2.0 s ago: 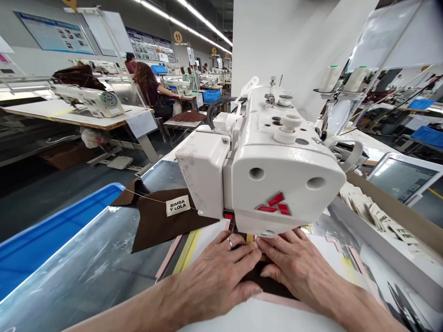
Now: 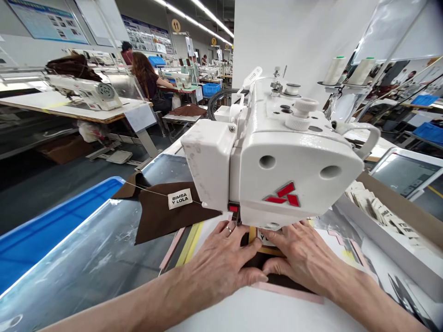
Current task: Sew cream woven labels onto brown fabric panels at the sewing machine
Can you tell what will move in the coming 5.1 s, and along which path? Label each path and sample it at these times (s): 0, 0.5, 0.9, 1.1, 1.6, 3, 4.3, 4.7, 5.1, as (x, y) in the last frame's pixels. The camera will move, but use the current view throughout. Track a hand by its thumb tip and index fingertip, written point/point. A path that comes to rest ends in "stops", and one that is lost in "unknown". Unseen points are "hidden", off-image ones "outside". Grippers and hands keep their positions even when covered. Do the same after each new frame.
brown fabric panel: (263, 261) (262, 260) (262, 259) (262, 259) (262, 259) (259, 259) (258, 246) (264, 247) (243, 256)
cream woven label: (266, 238) (265, 239) (266, 236) (265, 235) (263, 236) (261, 235) hidden (266, 229) (246, 233)
left hand: (261, 274)/(263, 245) (261, 272)/(262, 245) (261, 268)/(264, 245) (261, 266)/(265, 244) (260, 268)/(263, 245) (241, 268)/(257, 246) (243, 248)/(257, 232) (237, 250)/(253, 234) (213, 269)/(229, 243)
right hand: (261, 264)/(260, 233) (262, 261)/(262, 236) (266, 264)/(264, 239) (268, 271)/(263, 240) (265, 266)/(259, 237) (265, 268)/(257, 237) (262, 249)/(263, 235) (280, 251)/(274, 232) (263, 270)/(256, 243)

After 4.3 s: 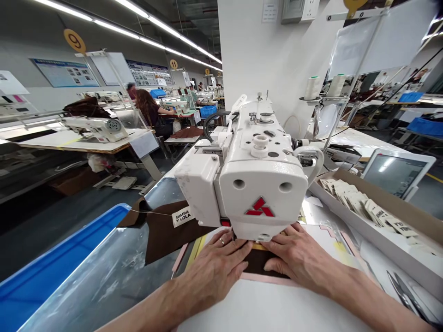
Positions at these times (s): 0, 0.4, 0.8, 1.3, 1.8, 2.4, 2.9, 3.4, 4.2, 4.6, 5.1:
brown fabric panel: (258, 260) (264, 261) (244, 272) (247, 274) (253, 272) (254, 272) (254, 273) (262, 272) (264, 274) (263, 261) (262, 255)
cream woven label: hidden (264, 242) (245, 248) (245, 247) (253, 249) (254, 249) (252, 250) (251, 249) (250, 250) (253, 244) (250, 241)
left hand: (244, 264)/(256, 245) (238, 266)/(252, 248) (216, 287)/(230, 260) (239, 274)/(243, 261) (249, 281)/(259, 254) (252, 284)/(261, 255) (246, 279)/(255, 251) (245, 282)/(258, 253) (236, 283)/(255, 257) (241, 271)/(257, 243) (249, 272)/(250, 241)
right hand: (262, 263)/(263, 249) (280, 263)/(272, 245) (264, 285)/(256, 257) (256, 288)/(251, 259) (261, 282)/(255, 254) (263, 278)/(256, 255) (260, 284)/(252, 254) (289, 287)/(280, 269) (311, 273)/(296, 256) (313, 273)/(299, 258) (310, 273)/(297, 261)

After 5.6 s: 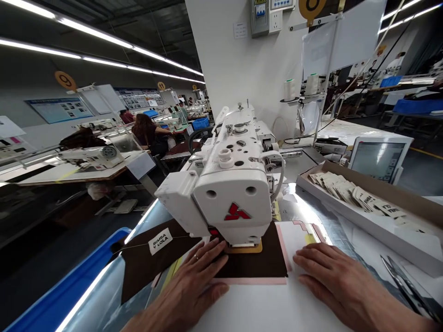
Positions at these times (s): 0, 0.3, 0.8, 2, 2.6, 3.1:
brown fabric panel: (253, 258) (256, 272) (254, 270) (204, 318) (204, 316) (220, 313)
cream woven label: (244, 244) (244, 244) (259, 250) (238, 302) (226, 298) (233, 293)
left hand: (221, 286)/(230, 255) (223, 303)/(232, 275) (233, 279)/(241, 278) (215, 290)/(206, 276) (212, 278)/(215, 281) (231, 306)/(237, 302)
right hand: (305, 273)/(294, 265) (305, 283)/(292, 270) (289, 285)/(282, 276) unknown

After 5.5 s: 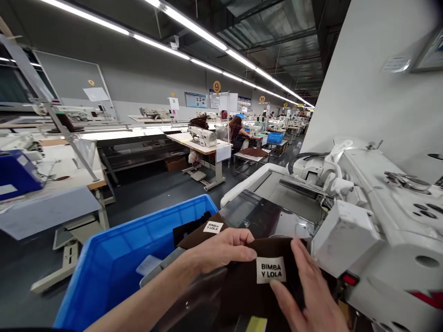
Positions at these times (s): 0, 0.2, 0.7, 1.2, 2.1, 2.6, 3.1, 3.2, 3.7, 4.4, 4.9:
brown fabric panel with cream label: (262, 281) (257, 294) (262, 323) (266, 327) (263, 331) (260, 325) (257, 327) (257, 329) outside outside outside
left hand: (259, 252)/(252, 251) (259, 264)/(255, 258) (268, 302)/(269, 299) (278, 306)/(275, 310) (272, 324)/(273, 312) (267, 298)/(268, 301) (262, 297)/(269, 301) (264, 309)/(269, 308) (270, 328)/(278, 316) outside outside
right hand: (277, 279)/(289, 243) (264, 274)/(262, 260) (269, 279)/(272, 300) (271, 282)/(279, 309) (271, 284)/(282, 314) (272, 285)/(272, 309) (271, 287)/(274, 314) (270, 289)/(274, 316) (277, 319)/(276, 328) (280, 326)/outside (282, 327)/outside

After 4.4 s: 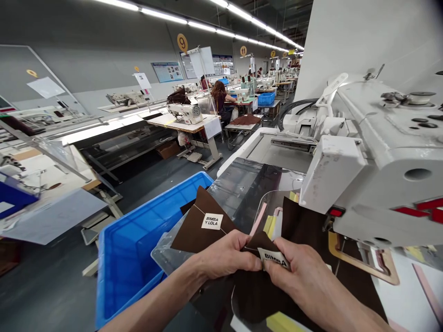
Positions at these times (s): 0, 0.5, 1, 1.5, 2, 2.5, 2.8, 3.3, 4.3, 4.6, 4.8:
brown fabric panel with cream label: (262, 281) (262, 284) (263, 290) (264, 288) (263, 286) (262, 287) (262, 286) (262, 286) (266, 267) (265, 260) (262, 267)
left hand: (265, 272)/(271, 270) (262, 274)/(266, 275) (264, 284)/(268, 281) (266, 278)/(268, 277) (258, 277)/(265, 275) (259, 273)/(260, 275) (257, 276)/(263, 275) (259, 273)/(260, 271) (266, 259)/(270, 251) (250, 234)/(254, 236) (267, 249)/(274, 239)
right hand: (272, 262)/(277, 272) (272, 263)/(284, 274) (276, 273)/(285, 282) (275, 267)/(286, 278) (273, 264)/(283, 274) (272, 264)/(286, 273) (272, 264)/(283, 275) (273, 264)/(281, 273) (268, 225)/(271, 222) (273, 220)/(279, 238) (266, 227)/(276, 246)

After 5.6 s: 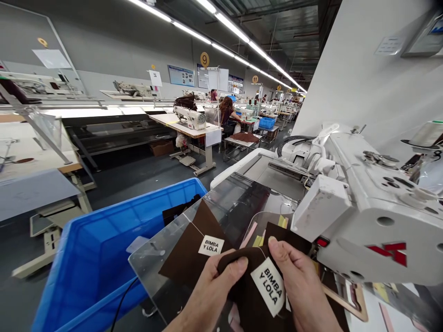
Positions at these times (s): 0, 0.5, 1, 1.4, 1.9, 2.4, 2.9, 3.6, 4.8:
brown fabric panel with cream label: (253, 288) (253, 294) (251, 296) (251, 297) (252, 298) (253, 297) (254, 300) (255, 301) (259, 317)
left hand: (247, 258)/(252, 257) (255, 262)/(258, 261) (253, 262)/(258, 263) (255, 267)/(258, 266) (265, 283)/(261, 262) (259, 273)/(257, 269) (258, 272)/(255, 279) (257, 272)/(252, 288) (262, 286)/(254, 295)
right hand: (269, 241)/(266, 263) (263, 246)/(268, 270) (264, 247)/(267, 272) (267, 248)/(269, 276) (266, 249)/(267, 274) (260, 262)/(258, 271) (258, 271)/(258, 276) (258, 273)/(261, 277) (260, 277)/(260, 288)

